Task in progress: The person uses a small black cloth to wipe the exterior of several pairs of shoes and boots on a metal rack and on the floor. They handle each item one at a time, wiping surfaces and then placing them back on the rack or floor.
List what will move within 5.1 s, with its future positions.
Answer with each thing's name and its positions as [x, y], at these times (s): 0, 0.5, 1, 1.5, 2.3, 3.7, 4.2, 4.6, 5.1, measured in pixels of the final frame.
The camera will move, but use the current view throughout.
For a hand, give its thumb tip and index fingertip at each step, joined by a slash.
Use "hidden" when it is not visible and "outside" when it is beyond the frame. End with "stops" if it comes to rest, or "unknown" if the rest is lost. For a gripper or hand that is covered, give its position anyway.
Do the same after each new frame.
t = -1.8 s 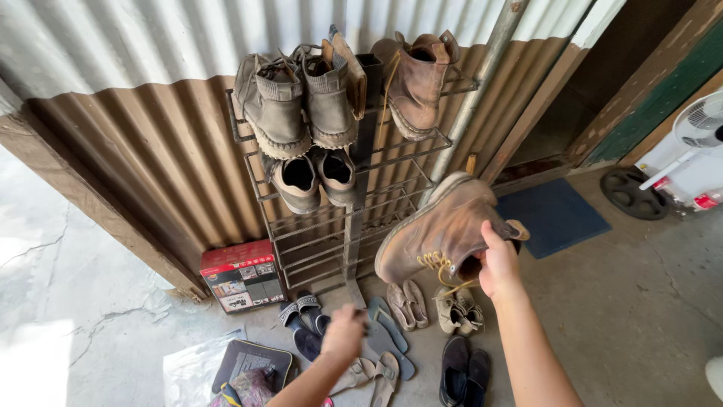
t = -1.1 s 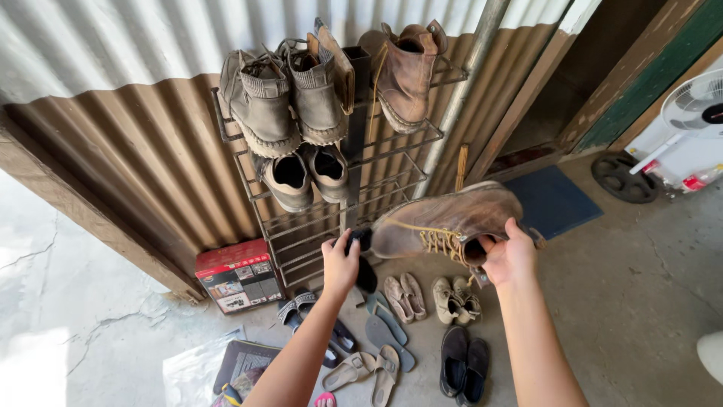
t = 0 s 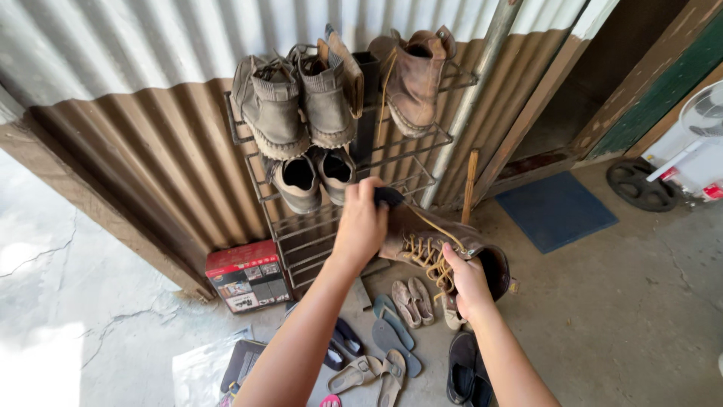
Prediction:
small black cloth: [387, 197] [397, 209] [360, 253] [426, 227] [364, 205] [292, 302] [301, 350] [365, 256] [351, 264]
brown leather boot with yellow laces: [443, 249] [444, 231] [456, 226] [486, 242] [478, 271] [466, 285] [511, 198] [496, 122] [458, 102]
left hand: [381, 204]/[377, 185] [395, 221]/[401, 205] [397, 256]/[410, 235] [413, 247]/[431, 218] [411, 225]/[415, 212] [330, 305]/[336, 293] [292, 348]/[303, 336] [360, 267]/[356, 232] [336, 268]/[338, 249]
right hand: [447, 246]/[440, 243] [450, 241]/[447, 238] [468, 231]/[467, 226] [503, 247]/[497, 242] [495, 259]/[495, 257] [476, 279]/[486, 276] [561, 180]/[552, 177] [539, 79]/[519, 85] [508, 44]/[474, 50]

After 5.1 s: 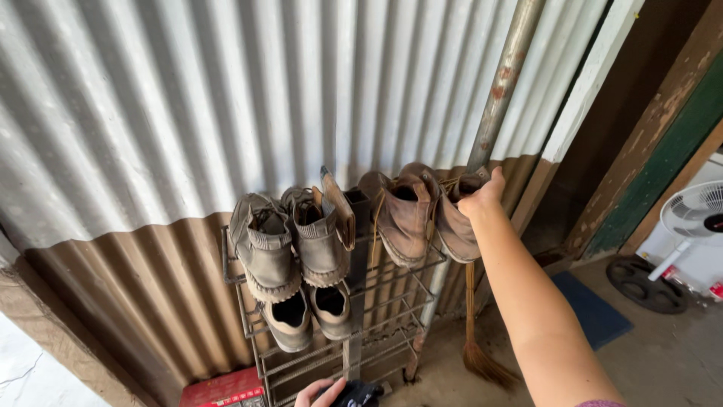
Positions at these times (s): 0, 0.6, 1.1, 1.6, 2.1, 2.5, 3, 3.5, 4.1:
small black cloth: [356, 396] [352, 365] [347, 327] [294, 350] [238, 374] [237, 366] [213, 376] [176, 397] [184, 318]
brown leather boot with yellow laces: [458, 215] [457, 207] [451, 207] [455, 191] stops
grey suede ankle boot: [264, 245] [264, 245] [264, 245] [264, 245] [270, 238] [247, 248] [261, 232] [281, 256] [341, 343]
left hand: [339, 400]/[341, 377] [333, 391]/[335, 363] [345, 322]/[339, 287] [289, 347]/[279, 314] [228, 372]/[217, 339] [222, 363]/[212, 330] [198, 375]/[186, 343] [161, 401]/[146, 367] [223, 336]/[229, 311]
right hand: [500, 165]/[468, 168] [491, 159]/[469, 161] [430, 164]/[446, 150] [262, 212]/[303, 198] [307, 222]/[314, 215] [246, 244]/[270, 211] [250, 265]/[302, 248] [298, 300]/[318, 277] [405, 406]/[410, 378]

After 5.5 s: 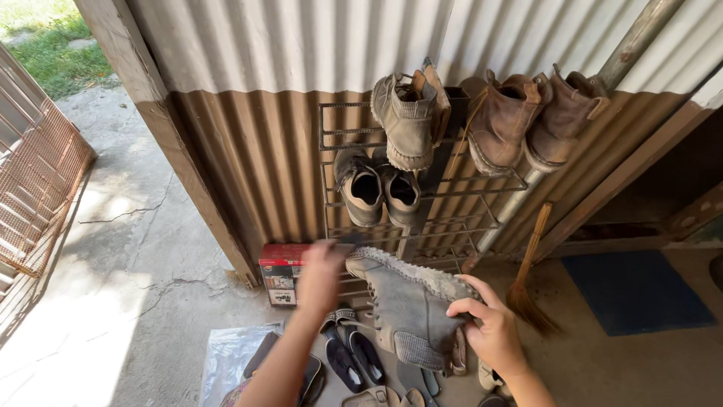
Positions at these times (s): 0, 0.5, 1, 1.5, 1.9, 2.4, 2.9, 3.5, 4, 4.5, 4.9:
small black cloth: [338, 249] [324, 245] [349, 274] [411, 289] [382, 308] [355, 301] [353, 289] [347, 284] [354, 269] [389, 216] [388, 233]
grey suede ankle boot: [412, 303] [416, 276] [410, 231] [395, 216] [369, 143] [362, 120] [360, 129] stops
grey suede ankle boot: [404, 121] [404, 121] [404, 121] [404, 121] [404, 121] [404, 121] [404, 121] [407, 125] [434, 182] [464, 284] [470, 323]
left hand: [333, 270]/[348, 245] [307, 244]/[304, 223] [336, 263]/[357, 252] [395, 308]/[410, 283] [370, 314]/[382, 296] [340, 309]/[350, 287] [341, 293]/[353, 273] [335, 285]/[345, 265] [342, 264]/[353, 242] [390, 227]/[404, 213] [406, 252]/[418, 239]
right hand: [467, 321]/[454, 308] [471, 315]/[479, 294] [459, 276]/[471, 257] [443, 256]/[451, 236] [389, 184]/[409, 174] [359, 150]/[378, 148] [380, 160]/[387, 164] [436, 150]/[404, 152] [467, 228]/[421, 226] [522, 318]/[491, 311] [528, 362]/[501, 354]

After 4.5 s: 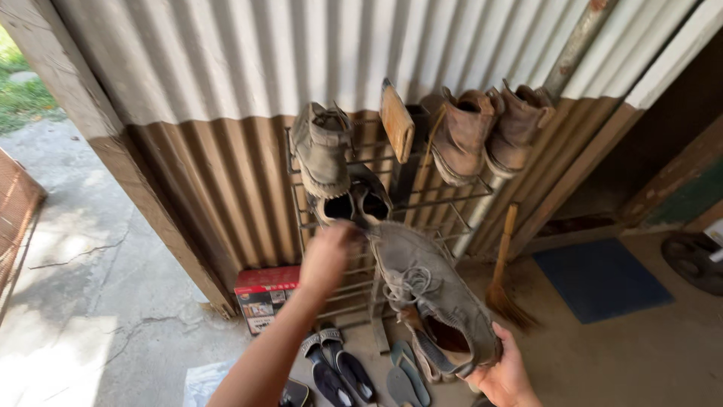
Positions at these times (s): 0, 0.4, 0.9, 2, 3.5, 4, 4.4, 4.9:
small black cloth: [354, 239] [356, 255] [392, 239] [449, 347] [470, 345] [331, 244] [323, 278] [293, 350]
grey suede ankle boot: [433, 297] [445, 334] [428, 341] [469, 298] [460, 295] [437, 330] [432, 300] [384, 169]
left hand: [356, 249]/[369, 233] [375, 272]/[386, 257] [399, 272]/[417, 252] [436, 350]/[463, 339] [447, 352]/[468, 351] [376, 265]/[390, 250] [320, 303]/[331, 276] [282, 360]/[293, 340]
right hand: [493, 323]/[464, 320] [506, 364]/[480, 361] [485, 346]/[480, 333] [499, 321]/[504, 301] [500, 342]/[468, 348] [494, 348]/[470, 354] [495, 322]/[469, 321] [430, 197]/[393, 200]

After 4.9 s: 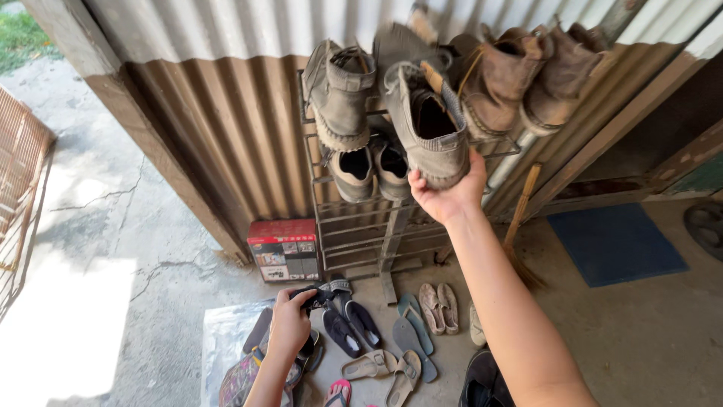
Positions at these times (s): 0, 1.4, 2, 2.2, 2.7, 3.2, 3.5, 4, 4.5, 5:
small black cloth: [313, 300] [404, 182] [425, 130] [420, 124] [426, 116] [444, 145] [454, 161] [435, 236] [415, 318] [457, 365]
grey suede ankle boot: [421, 111] [453, 68] [482, 77] [487, 78] [490, 77] [440, 64] [406, 77] [387, 104] stops
flat brown leather pouch: [445, 63] [445, 63] [395, 80] [396, 80] [398, 65] [406, 72] [410, 77] [418, 84] stops
left hand: [303, 308]/[313, 290] [399, 154]/[396, 156] [402, 108]/[389, 112] [394, 103]/[391, 115] [401, 100]/[385, 103] [434, 130]/[421, 110] [438, 164]/[433, 152] [407, 242]/[396, 225] [418, 297]/[422, 284] [459, 351]/[464, 328]
right hand: [470, 145]/[427, 148] [487, 113]/[440, 113] [513, 127]/[465, 125] [519, 129]/[469, 127] [522, 130]/[472, 125] [475, 105]/[427, 110] [436, 113]/[397, 115] [427, 140]/[391, 144] [431, 304]/[414, 298] [475, 352]/[450, 344]

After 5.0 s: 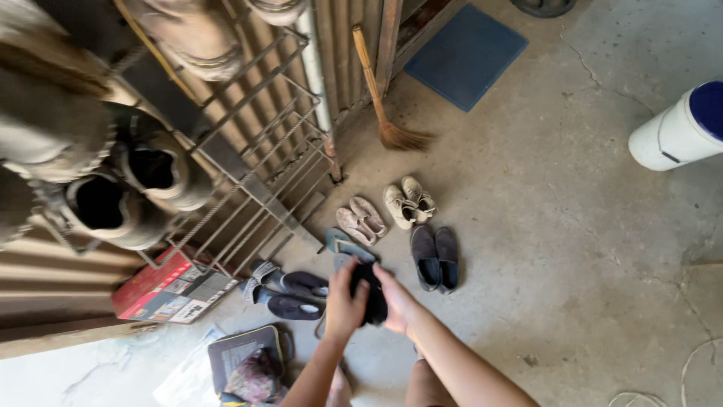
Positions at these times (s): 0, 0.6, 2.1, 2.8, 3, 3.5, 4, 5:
small black cloth: [368, 293] [398, 266] [349, 234] [331, 217] [323, 219] [277, 245] [343, 227] [289, 247]
pair of dark slip-on shoes: [435, 258] [435, 258] [441, 236] [355, 198] [345, 209] [337, 225] [343, 230] [348, 224]
left hand: [359, 283]/[351, 258] [398, 265]/[377, 256] [347, 232]/[333, 223] [332, 218]/[324, 206] [318, 232]/[323, 217] [299, 237]/[298, 224] [329, 236]/[333, 224] [290, 252]/[277, 248]
right hand: [378, 267]/[357, 276] [423, 261]/[416, 265] [452, 235]/[440, 225] [370, 189]/[352, 197] [355, 205]/[341, 214] [349, 219]/[336, 229] [344, 234]/[339, 234] [351, 220]/[347, 219]

